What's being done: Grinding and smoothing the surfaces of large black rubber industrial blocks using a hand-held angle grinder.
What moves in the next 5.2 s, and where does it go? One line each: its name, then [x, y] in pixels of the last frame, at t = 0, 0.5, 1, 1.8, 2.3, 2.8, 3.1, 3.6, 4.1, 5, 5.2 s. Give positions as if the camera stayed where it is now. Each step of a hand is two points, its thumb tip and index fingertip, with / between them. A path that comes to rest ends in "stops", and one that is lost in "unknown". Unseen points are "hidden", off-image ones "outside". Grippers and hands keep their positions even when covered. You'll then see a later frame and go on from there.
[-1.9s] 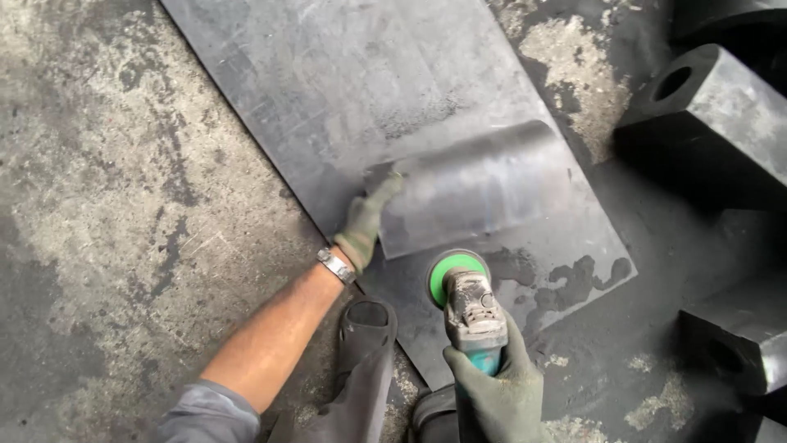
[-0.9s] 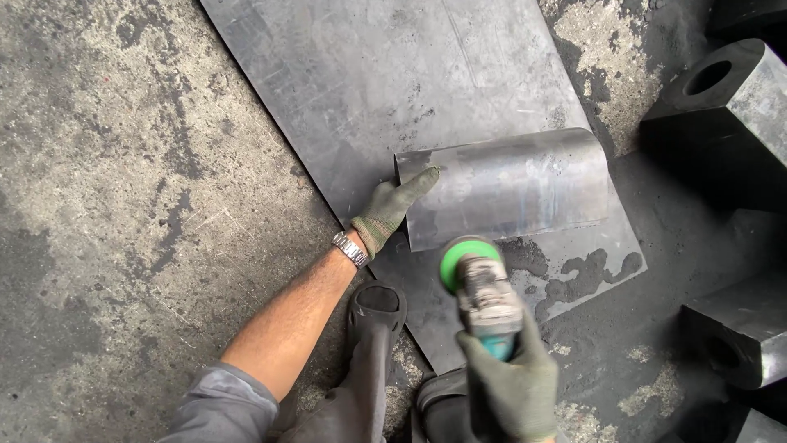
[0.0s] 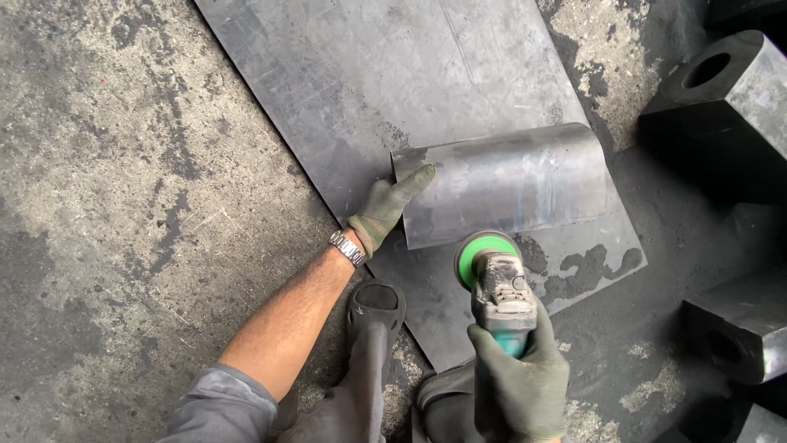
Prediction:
teal angle grinder with green disc: [505, 320] [553, 310] [549, 306] [679, 317] [753, 438] outside outside outside outside outside outside
black rubber block with bore hole: [500, 185] [501, 183] [497, 179] [494, 180] [537, 187] [515, 195] [624, 278] [605, 314] [579, 293] stops
left hand: [427, 175]/[431, 171] [425, 169]/[429, 170] [425, 163]/[424, 166] [431, 162]/[415, 175] [580, 199]/[535, 170] [598, 226]/[596, 214] [606, 318]/[624, 283] [574, 364]/[593, 316] [648, 419]/[682, 322] outside/[694, 372] [679, 326]/[691, 236]
right hand: [471, 332]/[507, 292] [526, 315]/[553, 282] [526, 317]/[557, 272] [681, 310]/[682, 297] unknown

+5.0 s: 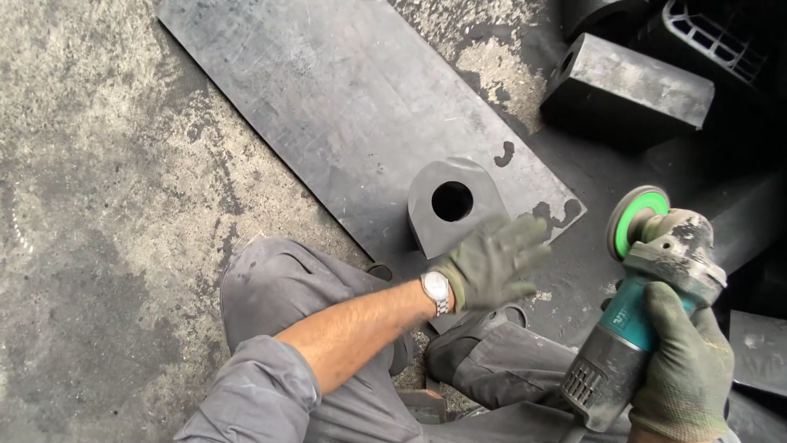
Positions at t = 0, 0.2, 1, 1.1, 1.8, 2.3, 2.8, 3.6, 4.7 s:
teal angle grinder with green disc: [646, 302] [650, 299] [480, 322] [472, 318] [476, 310] [478, 305] [485, 300] [492, 275] [452, 298]
left hand: [532, 287]/[541, 236] [506, 203]/[497, 155] [462, 154]/[462, 157] stops
right hand: [659, 287]/[661, 271] [658, 289]/[662, 273] [456, 331]/[492, 285] [447, 328]/[486, 282] [459, 321]/[488, 278] [460, 322]/[487, 276] [465, 314]/[494, 272] [466, 290]/[491, 253] [435, 310]/[464, 259]

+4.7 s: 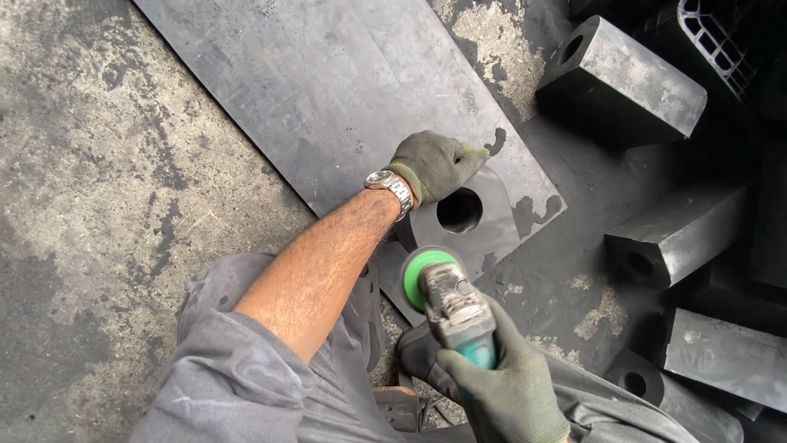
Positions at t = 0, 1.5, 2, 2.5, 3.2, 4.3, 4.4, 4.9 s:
teal angle grinder with green disc: [465, 335] [501, 320] [499, 330] [489, 338] [484, 349] [544, 320] [501, 327] [647, 336]
left hand: [485, 159]/[475, 165] [486, 154]/[472, 166] [485, 152]/[472, 165] [485, 155]/[471, 169] [483, 152]/[469, 161] [479, 155]/[465, 164] [478, 154]/[466, 162] [484, 151]/[456, 173]
right hand: [446, 352]/[478, 286] [469, 339]/[497, 292] [472, 352]/[500, 298] [467, 366]/[490, 305] [469, 373]/[497, 314] [515, 325]/[541, 297] [482, 344]/[505, 295] [644, 338]/[655, 312]

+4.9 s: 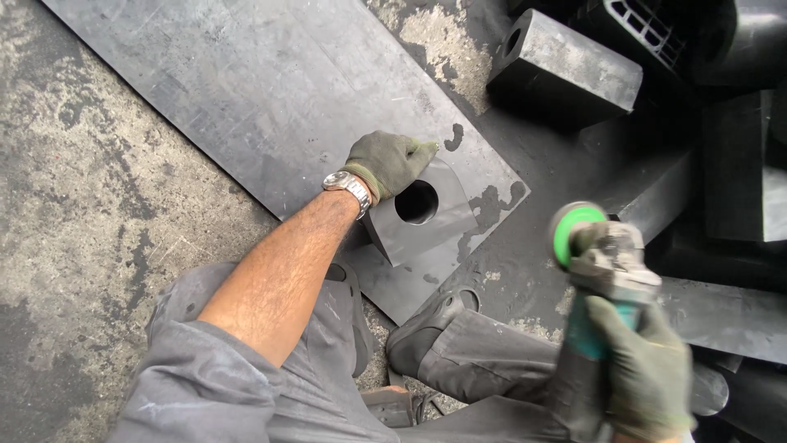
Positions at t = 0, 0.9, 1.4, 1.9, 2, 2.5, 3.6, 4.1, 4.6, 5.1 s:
teal angle grinder with green disc: [603, 302] [575, 288] [523, 310] [516, 304] [521, 297] [529, 259] [484, 293] [512, 279] [535, 256] [536, 292]
left hand: [435, 149]/[413, 173] [414, 199]/[410, 146] [414, 201]/[401, 152] [411, 201]/[399, 147] [411, 200]/[398, 146] [421, 189]/[404, 147] [417, 173]/[412, 157] [419, 172]/[416, 155] [419, 172]/[415, 154] [408, 199]/[414, 161]
right hand: [598, 303]/[608, 278] [553, 310]/[576, 261] [510, 336]/[519, 267] [511, 330]/[513, 258] [509, 333]/[509, 259] [505, 305]/[515, 239] [479, 322]/[483, 257] [501, 319]/[502, 252] [517, 304]/[528, 239] [527, 321]/[537, 263]

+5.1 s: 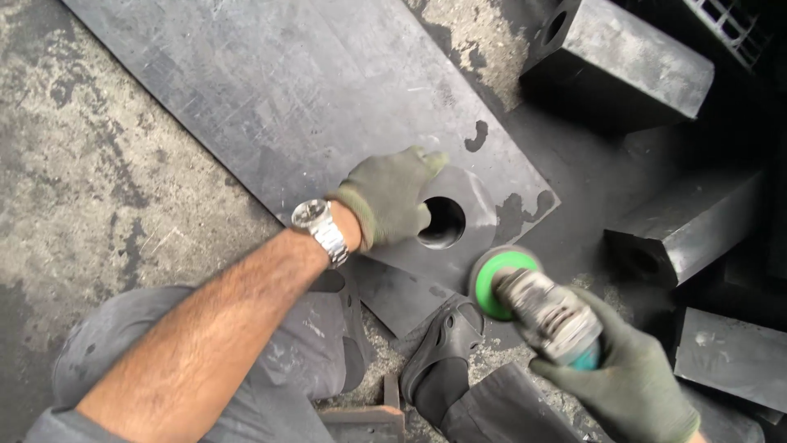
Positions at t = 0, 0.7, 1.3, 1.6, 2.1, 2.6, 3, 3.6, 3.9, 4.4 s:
teal angle grinder with green disc: [562, 329] [488, 379] [565, 333] [504, 380] [533, 330] [513, 337] [523, 327] [537, 323] [514, 366] [513, 359]
black rubber block with bore hole: [434, 229] [431, 243] [428, 251] [425, 255] stops
left hand: [423, 205]/[436, 159] [428, 217]/[466, 177] [419, 230]/[425, 184] [421, 235]/[454, 191] [409, 234]/[431, 190] stops
right hand: [545, 362]/[569, 292] [490, 422]/[496, 328] [542, 372]/[571, 300] [496, 415]/[506, 329] [511, 376]/[537, 294] [506, 370]/[529, 290] [509, 363]/[532, 287] [514, 377]/[530, 289] [514, 401]/[519, 311] [508, 405]/[511, 313]

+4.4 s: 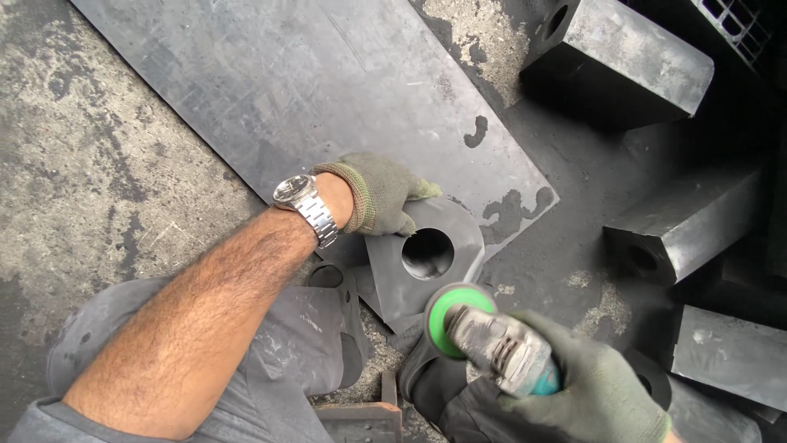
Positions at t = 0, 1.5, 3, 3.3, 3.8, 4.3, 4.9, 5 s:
teal angle grinder with green disc: [514, 358] [506, 357] [537, 292] [523, 309] [516, 285] [537, 363] [479, 370] [487, 364]
black rubber block with bore hole: [424, 257] [419, 259] [419, 258] [419, 262] [422, 252] [423, 261] [413, 245] [414, 246]
left hand: [406, 233]/[432, 190] [421, 237]/[454, 158] [411, 222]/[441, 173] [405, 210]/[438, 183] [372, 208]/[414, 200] [405, 252]/[399, 208] [412, 224]/[445, 180] [410, 225]/[446, 180]
right hand: [509, 404]/[512, 312] [494, 399]/[504, 312] [509, 342]/[533, 261] [504, 359]/[516, 272] [504, 349]/[515, 261] [528, 417]/[535, 320] [473, 414]/[483, 323] [482, 411]/[488, 317]

